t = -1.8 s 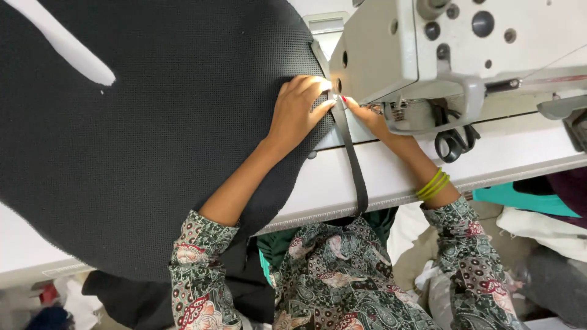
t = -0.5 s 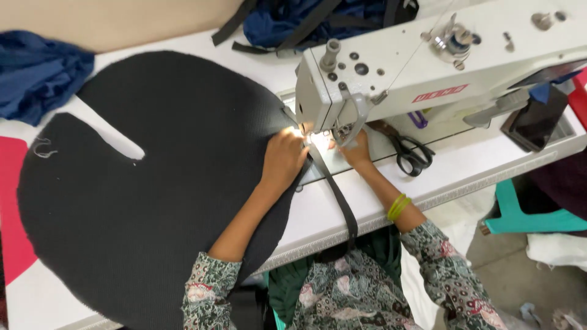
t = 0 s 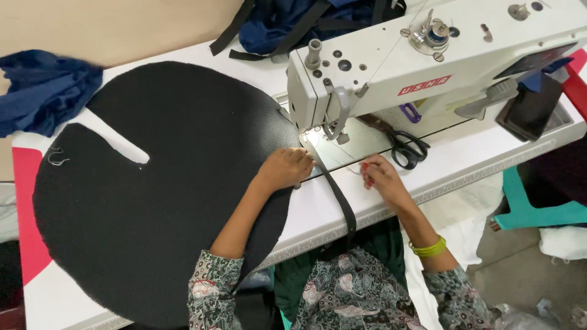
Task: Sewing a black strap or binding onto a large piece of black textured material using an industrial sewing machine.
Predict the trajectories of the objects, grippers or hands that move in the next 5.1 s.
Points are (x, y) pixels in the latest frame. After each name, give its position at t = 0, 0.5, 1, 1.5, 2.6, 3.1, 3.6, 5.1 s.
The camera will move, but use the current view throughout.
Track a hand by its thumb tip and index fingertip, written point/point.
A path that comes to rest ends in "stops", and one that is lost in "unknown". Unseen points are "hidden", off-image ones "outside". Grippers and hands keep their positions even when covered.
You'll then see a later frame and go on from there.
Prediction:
large black textured fabric panel: (165, 188) (165, 193) (171, 182) (182, 171) (181, 176) (183, 174) (183, 181) (145, 207)
black binding strap: (336, 191) (336, 191) (332, 193) (312, 207) (317, 205) (327, 200) (320, 206) (283, 214)
left hand: (313, 164)/(305, 160) (302, 151)/(287, 128) (306, 159)/(284, 130) (306, 197)/(291, 159) (302, 180)/(289, 156) (308, 169)/(289, 143) (305, 185)/(282, 150) (265, 198)/(251, 177)
right hand: (367, 167)/(365, 166) (512, 221)/(510, 221) (308, 196)/(307, 157) (316, 184)/(334, 170) (336, 150)/(338, 146) (311, 179)/(313, 173) (319, 174)/(322, 170) (326, 175)/(333, 160)

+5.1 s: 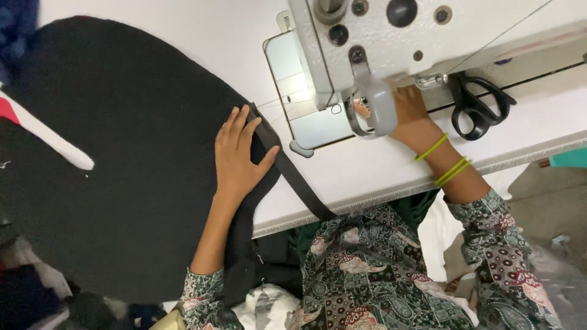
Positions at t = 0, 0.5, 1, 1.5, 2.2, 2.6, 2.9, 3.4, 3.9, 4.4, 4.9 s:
large black textured fabric panel: (124, 170) (131, 173) (123, 180) (126, 187) (125, 181) (123, 177) (124, 178) (129, 178) (127, 179) (124, 177) (169, 151)
black binding strap: (295, 180) (292, 188) (290, 183) (293, 188) (295, 188) (298, 190) (298, 189) (300, 190) (295, 187) (291, 184) (331, 178)
black-handled scissors: (472, 99) (472, 99) (472, 99) (469, 98) (373, 211) (366, 203) (368, 203) (352, 200) (464, 160) (484, 76) (494, 80)
left hand: (275, 147)/(257, 120) (277, 171)/(267, 147) (261, 140)/(255, 135) (264, 144)/(256, 129) (264, 145)/(256, 129) (263, 145)/(255, 129) (263, 144)/(255, 127) (265, 145)/(257, 130) (261, 143)/(255, 129) (257, 139)/(253, 126) (316, 130)/(314, 120)
right hand: (361, 113)/(373, 89) (282, 134)/(271, 123) (409, 107)/(412, 100) (467, 113)/(482, 80) (414, 214)/(399, 241) (400, 203)/(386, 230) (402, 200)/(385, 234) (368, 206)/(369, 225) (466, 175)/(462, 176) (477, 81)/(488, 58) (362, 136)/(380, 87)

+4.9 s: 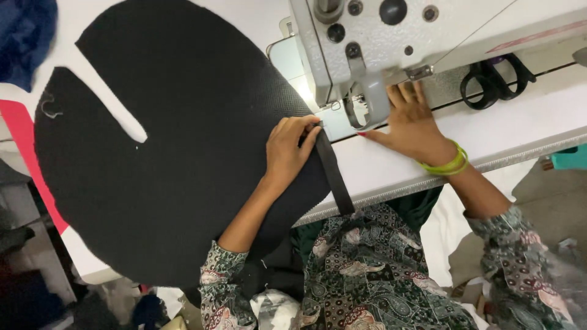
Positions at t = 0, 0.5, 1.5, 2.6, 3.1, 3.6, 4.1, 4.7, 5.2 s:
large black textured fabric panel: (179, 151) (179, 134) (177, 123) (169, 121) (170, 118) (177, 115) (181, 129) (179, 122) (173, 115)
black binding strap: (334, 176) (338, 179) (348, 176) (351, 173) (352, 174) (353, 173) (359, 170) (354, 168) (349, 165)
left hand: (318, 130)/(316, 120) (312, 137)/(303, 129) (333, 134)/(318, 112) (334, 130)/(303, 113) (333, 129)/(299, 122) (336, 126)/(317, 110) (339, 121)/(317, 99) (336, 123)/(310, 103) (333, 119)/(303, 115)
right hand: (363, 135)/(380, 88) (410, 165)/(446, 115) (383, 127)/(412, 87) (386, 118)/(419, 78) (386, 118)/(419, 78) (387, 116)/(420, 74) (394, 112)/(432, 64) (389, 114)/(428, 66) (389, 114)/(428, 66)

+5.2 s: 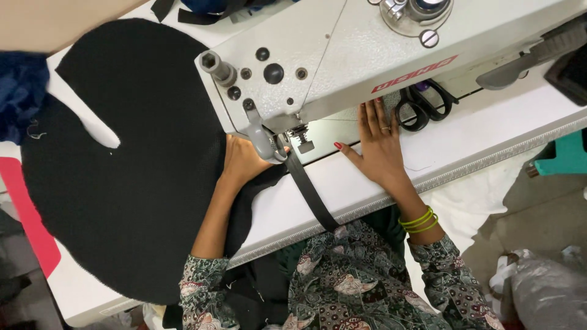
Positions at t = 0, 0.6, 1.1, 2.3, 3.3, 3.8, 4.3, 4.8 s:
large black textured fabric panel: (145, 163) (144, 167) (151, 179) (153, 182) (186, 214) (206, 222) (210, 215) (208, 214)
black binding strap: (309, 192) (310, 190) (299, 183) (278, 193) (299, 184) (299, 184) (300, 178) (311, 180)
left hand: (289, 153)/(265, 152) (280, 143)/(264, 135) (283, 178)/(266, 146) (278, 155)/(287, 139) (279, 158)/(288, 140) (276, 161)/(285, 144) (278, 153)/(279, 142) (278, 149)/(279, 134)
right hand: (338, 145)/(364, 102) (348, 141)/(360, 111) (305, 208)/(315, 204) (264, 249)/(258, 198) (289, 231)/(285, 185) (300, 234)/(295, 189) (299, 224)/(298, 177) (314, 172)/(323, 120)

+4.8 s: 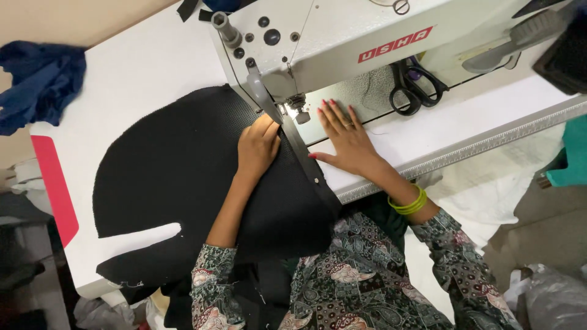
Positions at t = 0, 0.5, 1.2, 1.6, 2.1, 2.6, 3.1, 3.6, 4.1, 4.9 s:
large black textured fabric panel: (209, 191) (205, 192) (201, 192) (199, 188) (196, 183) (192, 177) (180, 173) (183, 172) (185, 168) (180, 153)
black binding strap: (307, 165) (313, 174) (296, 184) (295, 182) (301, 190) (299, 188) (292, 188) (292, 192) (297, 197) (289, 186)
left hand: (277, 135)/(278, 119) (293, 155)/(302, 135) (287, 173)/(296, 153) (286, 169)/(295, 150) (303, 171)/(303, 157) (298, 162)/(300, 147) (292, 167)/(298, 149) (288, 175)/(291, 159) (297, 180)/(303, 162) (289, 163)/(295, 147)
right hand: (310, 156)/(320, 108) (441, 183)/(473, 163) (296, 237)/(287, 204) (294, 234)/(285, 200) (293, 241)/(288, 207) (283, 233)/(284, 203) (267, 239)/(262, 195) (263, 252)/(256, 209) (258, 248)/(244, 199) (251, 235)/(238, 182)

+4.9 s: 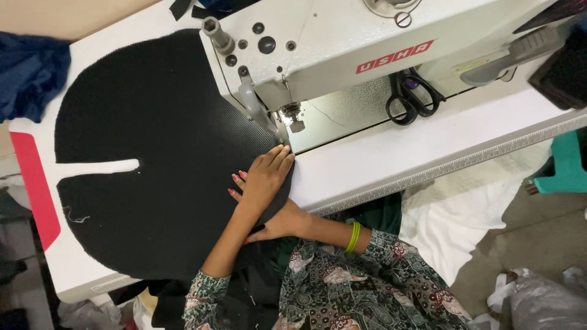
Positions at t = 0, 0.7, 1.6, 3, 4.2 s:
black binding strap: (283, 192) (274, 183) (279, 183) (273, 183) (286, 180)
left hand: (284, 169)/(290, 153) (275, 160)/(283, 144) (278, 157)/(285, 140) (275, 152)/(282, 138) (285, 157)/(291, 139)
right hand: (243, 242)/(231, 189) (241, 228)/(232, 177) (257, 220)/(250, 176) (255, 230)/(253, 184) (267, 234)/(259, 186)

